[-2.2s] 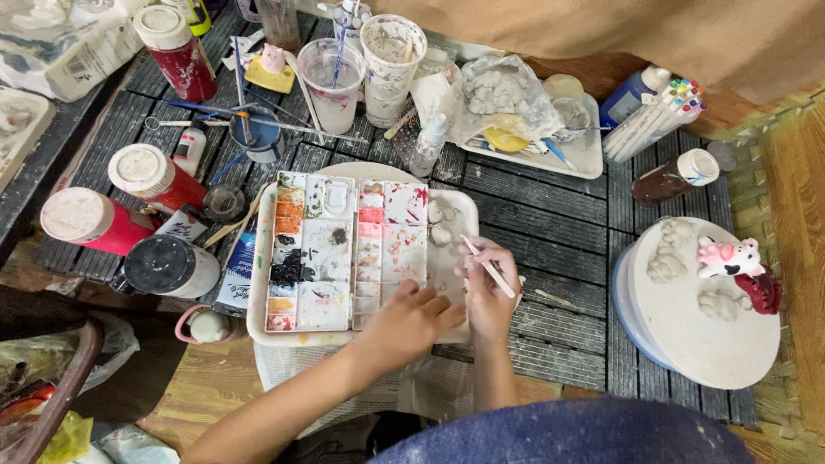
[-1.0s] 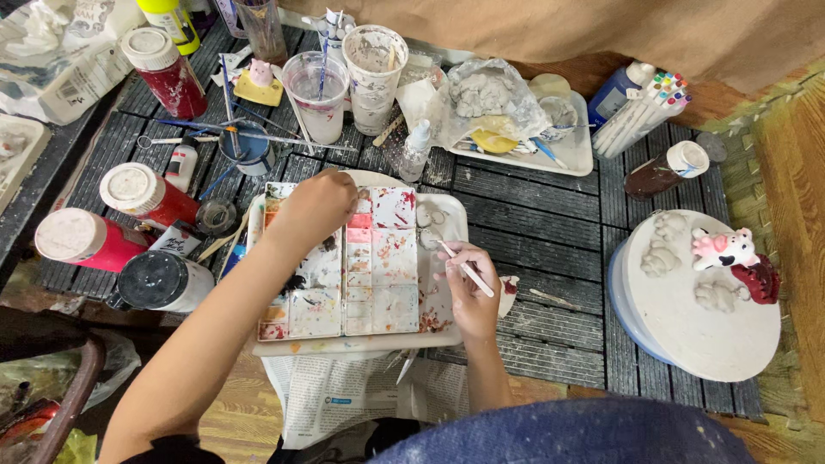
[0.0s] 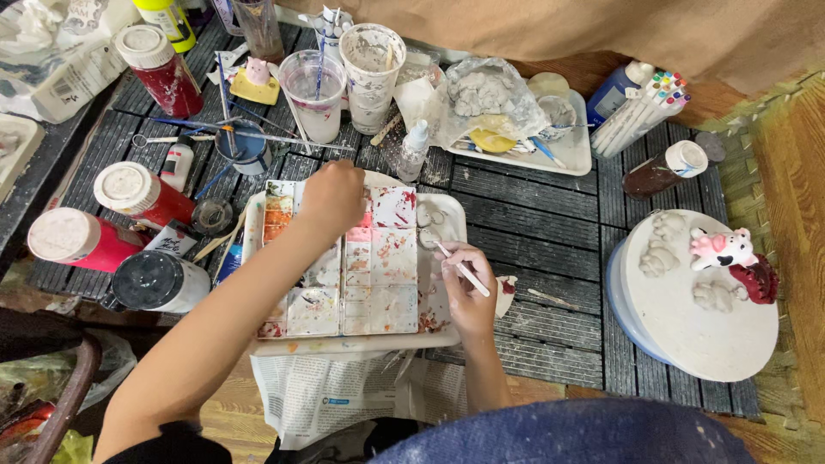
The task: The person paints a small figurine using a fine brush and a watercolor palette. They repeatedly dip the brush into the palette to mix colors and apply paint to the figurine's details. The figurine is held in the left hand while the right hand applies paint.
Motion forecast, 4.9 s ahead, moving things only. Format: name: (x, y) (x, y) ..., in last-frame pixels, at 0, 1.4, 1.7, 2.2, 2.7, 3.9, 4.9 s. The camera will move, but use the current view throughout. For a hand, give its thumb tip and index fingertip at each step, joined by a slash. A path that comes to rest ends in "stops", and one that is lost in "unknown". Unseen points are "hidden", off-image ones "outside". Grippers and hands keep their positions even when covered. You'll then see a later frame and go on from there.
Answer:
thin pale pink brush tool: (463, 269) (474, 267) (473, 269) (468, 269) (469, 270) (475, 268) (336, 180)
left hand: (355, 193)/(354, 188) (448, 332)/(444, 323) (421, 280)/(426, 275) (398, 198)/(397, 193) (402, 199)/(393, 196) (318, 183)/(314, 183) (312, 213)/(299, 183)
right hand: (445, 263)/(448, 261) (458, 260)/(460, 259) (457, 261)/(459, 257) (452, 261)/(455, 259) (452, 263)/(454, 260) (458, 260)/(461, 256) (315, 188)/(328, 179)

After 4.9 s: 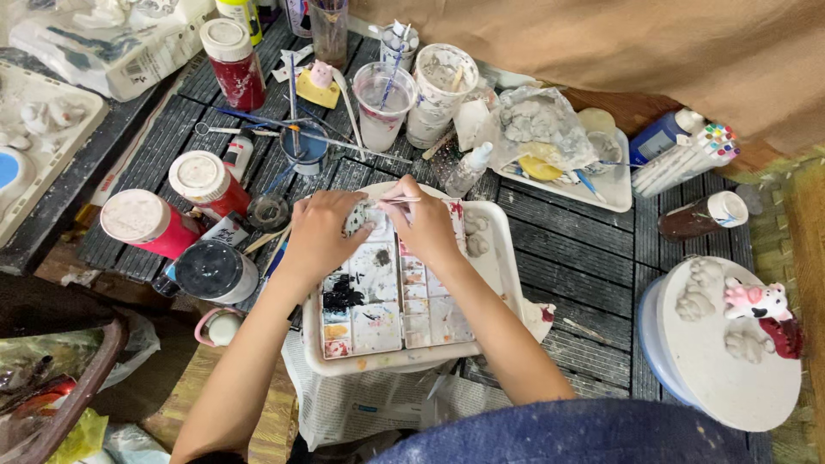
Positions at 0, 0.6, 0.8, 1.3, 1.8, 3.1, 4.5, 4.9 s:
thin pale pink brush tool: (400, 200) (395, 206) (404, 200) (407, 198) (410, 199) (382, 224) (397, 220) (400, 218)
left hand: (370, 228)/(362, 197) (368, 228)/(361, 196) (359, 221)/(356, 201) (350, 211)/(356, 207) (363, 215)/(357, 199) (319, 230)/(328, 211) (336, 245)/(350, 236) (332, 248)/(343, 234)
right hand: (379, 204)/(392, 197) (381, 204)/(392, 199) (385, 206)/(398, 199) (389, 201)/(404, 194) (390, 202)/(403, 196) (363, 228)/(377, 223) (376, 229)/(387, 220) (377, 228)/(389, 220)

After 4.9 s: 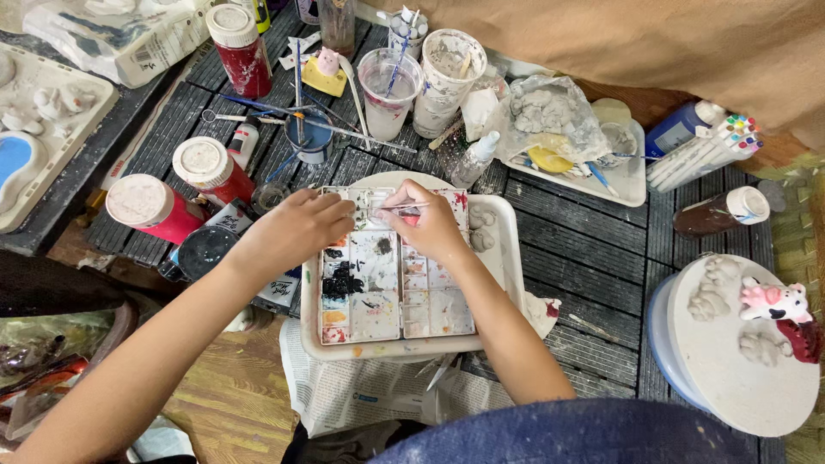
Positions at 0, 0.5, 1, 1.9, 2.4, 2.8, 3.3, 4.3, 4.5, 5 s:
thin pale pink brush tool: (402, 206) (390, 220) (374, 228) (384, 221) (388, 211) (386, 217) (381, 215) (376, 223) stops
paint-stained white folding palette: (397, 264) (400, 265) (398, 259) (404, 253) (403, 253) (404, 252) (404, 252) (412, 238) (412, 239) (403, 257)
left hand: (333, 236)/(345, 221) (303, 216)/(298, 202) (317, 254)/(322, 219) (338, 230)/(328, 215) (342, 234)/(325, 220) (341, 236)/(325, 220) (337, 235)/(324, 221) (342, 239)/(329, 228) (344, 242)/(330, 233) (340, 243)/(320, 219)
right hand: (379, 217)/(391, 208) (368, 229)/(378, 221) (360, 227)/(374, 227) (369, 221)/(382, 217) (370, 213)/(381, 208) (366, 219)/(378, 214) (358, 216)/(371, 211) (358, 216)/(363, 214) stops

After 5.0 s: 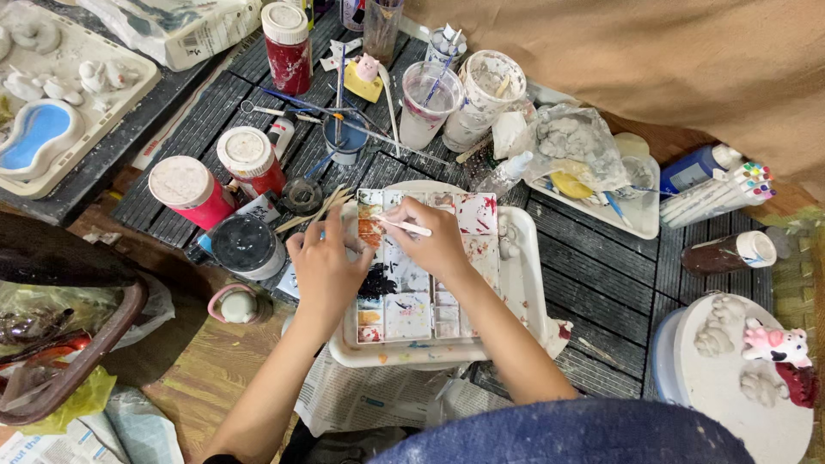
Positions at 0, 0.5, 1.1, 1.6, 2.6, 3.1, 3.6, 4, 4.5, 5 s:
thin pale pink brush tool: (404, 226) (403, 233) (420, 217) (405, 230) (408, 229) (417, 222) (414, 225) (412, 232) (422, 241) (412, 243)
left hand: (369, 245)/(352, 219) (368, 246)/(361, 222) (375, 245)/(361, 222) (371, 251)/(365, 233) stops
right hand: (385, 223)/(395, 219) (382, 227)/(392, 226) (396, 220)/(409, 218) (382, 229)/(395, 225) (384, 229)/(402, 229) (393, 224)/(409, 222) (393, 232)/(406, 226) (390, 235)/(403, 229) (406, 246)/(417, 241) (398, 242)/(407, 237)

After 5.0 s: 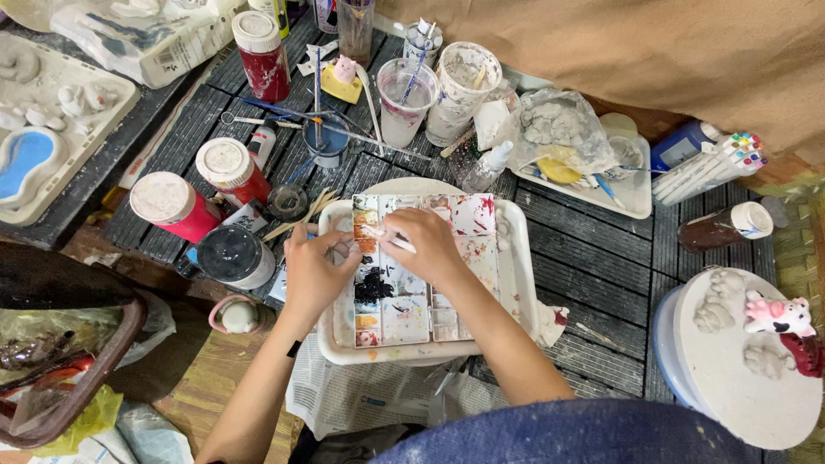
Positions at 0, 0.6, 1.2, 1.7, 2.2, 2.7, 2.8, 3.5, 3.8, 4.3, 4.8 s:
thin pale pink brush tool: (396, 240) (392, 243) (380, 247) (404, 236) (430, 223) (411, 232) (408, 237) (394, 225) (391, 233) (390, 251) (402, 231)
left hand: (357, 253)/(349, 236) (357, 251)/(349, 235) (357, 253)/(347, 237) (358, 240)/(355, 219) (354, 232)/(352, 235) (340, 253)/(335, 245) (339, 272)/(339, 262) (356, 254)/(349, 244) stops
right hand: (381, 240)/(390, 234) (381, 243)/(386, 234) (382, 249)/(380, 243) (384, 234)/(398, 227) (408, 218)/(422, 214) (397, 235)/(406, 225) (391, 239)/(395, 228) (383, 234)/(391, 220) (379, 239)/(400, 228) (373, 250)/(373, 239) (383, 235)/(386, 224)

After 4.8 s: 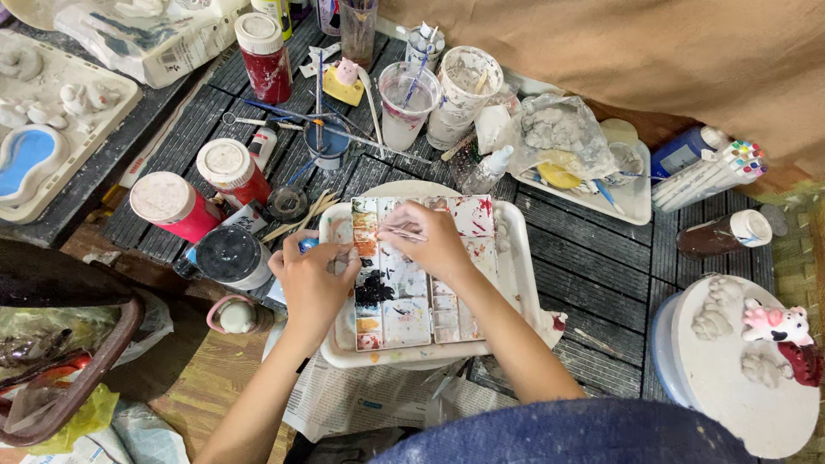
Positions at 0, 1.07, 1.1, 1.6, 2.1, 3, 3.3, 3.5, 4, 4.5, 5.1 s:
thin pale pink brush tool: (401, 235) (397, 264) (394, 266) (399, 250) (417, 267) (400, 222) (403, 222) stops
small gray clay piece: (340, 264) (341, 267) (341, 267) (341, 269) (355, 273) (344, 232) hidden hidden hidden hidden hidden
left hand: (357, 258)/(345, 251) (357, 261)/(342, 259) (357, 262)/(342, 260) (355, 260)/(340, 261) (370, 279)/(368, 263) (352, 233)/(345, 212) (346, 219)/(343, 220) (340, 223)/(340, 225) (343, 237)/(344, 224) (339, 277)/(339, 270) (356, 224)/(352, 226)
right hand: (382, 239)/(386, 228) (386, 256)/(390, 248) (385, 257)/(386, 248) (385, 248)/(398, 240) (396, 272)/(417, 265) (382, 224)/(388, 212) (384, 223)/(390, 212) (384, 223)/(390, 213) stops

